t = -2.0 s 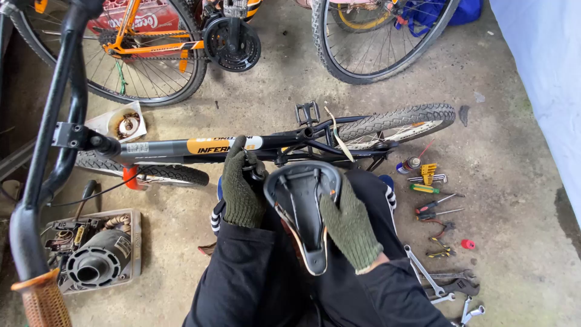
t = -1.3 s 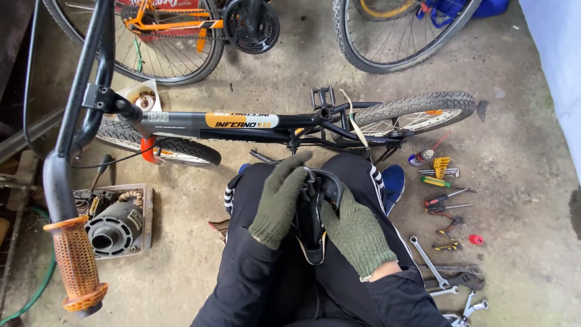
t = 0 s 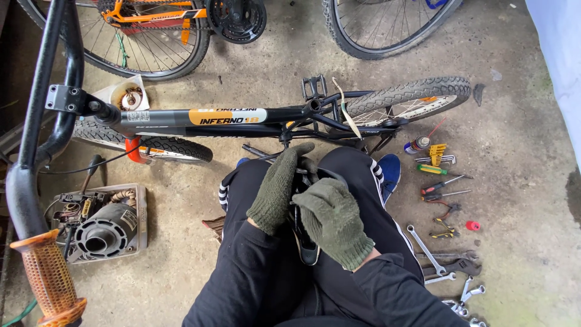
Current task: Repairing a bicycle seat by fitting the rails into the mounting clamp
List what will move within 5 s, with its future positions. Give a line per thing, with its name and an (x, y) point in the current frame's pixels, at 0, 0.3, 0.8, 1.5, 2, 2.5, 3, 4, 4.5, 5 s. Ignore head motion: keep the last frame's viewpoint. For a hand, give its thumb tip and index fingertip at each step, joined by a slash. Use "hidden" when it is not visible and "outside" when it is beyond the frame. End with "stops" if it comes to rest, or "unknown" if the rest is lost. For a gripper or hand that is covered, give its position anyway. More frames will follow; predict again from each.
left hand: (290, 153)/(307, 144) (299, 169)/(310, 144) (308, 166)/(311, 142) (288, 159)/(292, 142) (281, 167)/(285, 152) (280, 198)/(293, 174) (284, 222)/(301, 210) (285, 232)/(305, 211) (285, 200)/(276, 173) (287, 213)/(283, 177)
right hand: (298, 206)/(291, 194) (315, 185)/(315, 162) (312, 189)/(311, 179) (310, 198)/(304, 182) (313, 195)/(310, 182) (306, 203)/(317, 176) (311, 193)/(317, 170) (312, 187)/(315, 172) (308, 190)/(320, 166) (314, 190)/(312, 177)

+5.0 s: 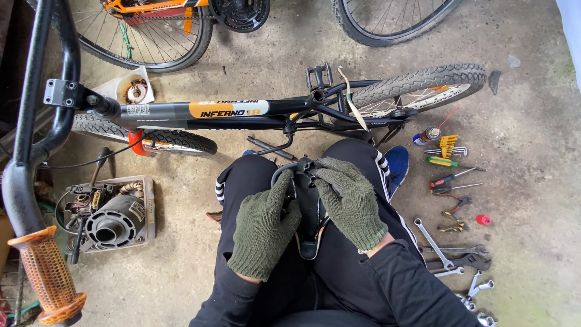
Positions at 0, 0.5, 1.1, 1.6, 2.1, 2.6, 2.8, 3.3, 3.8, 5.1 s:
left hand: (291, 208)/(287, 171) (295, 205)/(292, 188) (294, 216)/(293, 189) (289, 209)/(287, 188) (297, 215)/(307, 202) (292, 230)/(303, 208) (296, 224)/(303, 204) (295, 226)/(304, 206) (304, 224)/(316, 200) (303, 223)/(307, 205)

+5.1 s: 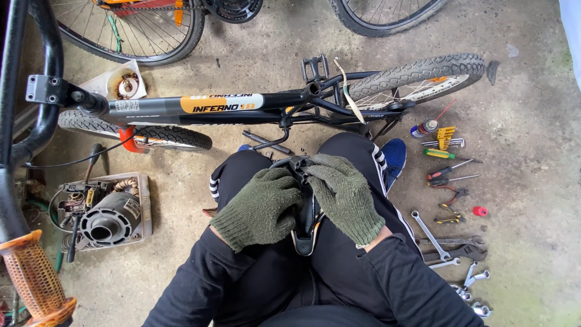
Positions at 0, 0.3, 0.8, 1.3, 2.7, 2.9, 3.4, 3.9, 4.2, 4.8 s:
black bicycle saddle: (305, 202) (306, 201) (304, 202) (302, 200) (313, 173) (315, 168) (332, 170) (337, 172) (332, 173) (329, 176)
black seat clamp body: (300, 164) (300, 164) (300, 165) (299, 168) (327, 161) (328, 158) (348, 158) (352, 162) (349, 165) (346, 167)
round metal clamp plate: hidden hidden hidden hidden (307, 164) (308, 160) (327, 160) (331, 159) (328, 160) (326, 164)
round metal clamp plate: hidden hidden hidden hidden (339, 165) (346, 158) (371, 169) (362, 178) (355, 175) (338, 184)
left hand: (299, 219)/(303, 201) (303, 229)/(298, 201) (301, 211)/(292, 201) (298, 203)/(282, 159) (321, 165)/(312, 149) (322, 163)/(312, 153) (341, 166)/(331, 152) (339, 167)/(333, 153) (336, 166)/(333, 154) (330, 175)/(330, 143)
right hand: (311, 181)/(308, 168) (312, 182)/(309, 168) (312, 182)/(307, 169) (311, 183)/(306, 170) (335, 169)/(340, 156) (348, 162)/(350, 145) (368, 166)/(376, 162) (363, 175)/(363, 164) (357, 185)/(359, 171) (344, 194)/(343, 176)

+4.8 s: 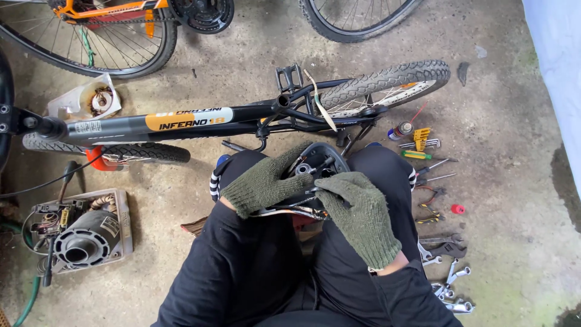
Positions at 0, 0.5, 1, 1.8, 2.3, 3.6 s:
round metal clamp plate: (315, 189) (316, 202) hidden hidden hidden hidden
left hand: (307, 181)/(306, 148) (309, 187)/(308, 151) (305, 186)/(309, 150) (310, 186)/(309, 157) (307, 187)/(309, 171) (303, 185)/(306, 175)
right hand: (322, 199)/(320, 181) (324, 207)/(314, 192) (323, 207)/(313, 193) (321, 208)/(311, 195) stops

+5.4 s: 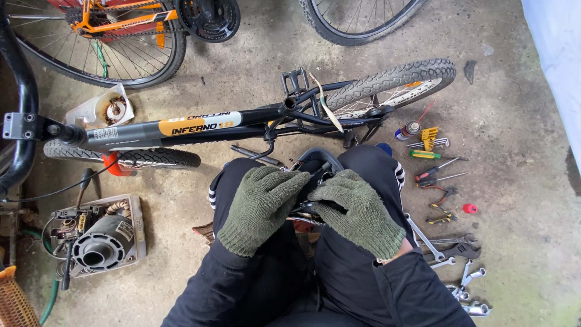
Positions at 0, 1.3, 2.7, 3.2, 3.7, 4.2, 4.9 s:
left hand: (296, 199)/(307, 174) (303, 189)/(304, 169) (313, 210)/(312, 184) (309, 210)/(314, 182) (298, 201)/(311, 183) (307, 206)/(312, 182) (306, 198)/(316, 181)
right hand: (317, 212)/(313, 195) (317, 210)/(311, 193) (326, 203)/(321, 181) (318, 204)/(313, 185) (309, 208)/(305, 191) (321, 207)/(316, 194) (319, 204)/(313, 191)

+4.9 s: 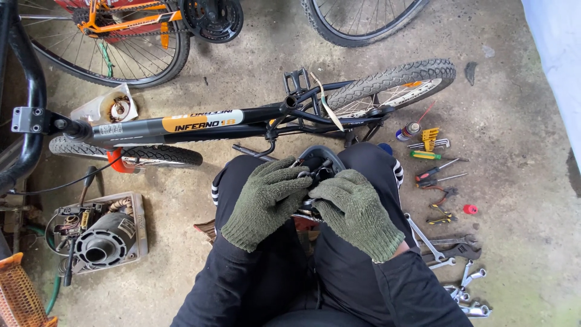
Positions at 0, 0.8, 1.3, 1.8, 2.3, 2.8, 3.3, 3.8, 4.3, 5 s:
black seat clamp body: hidden hidden hidden hidden hidden (322, 177) (323, 178) (325, 183) (335, 179) (324, 187)
right hand: (318, 203)/(313, 190) (319, 206)/(312, 194) (318, 205)/(312, 195) (316, 206)/(311, 193) (315, 206)/(313, 184) (337, 183)/(326, 155) (323, 173)/(330, 158) (328, 185)/(331, 165) (339, 196)/(338, 180) (326, 200)/(320, 172)

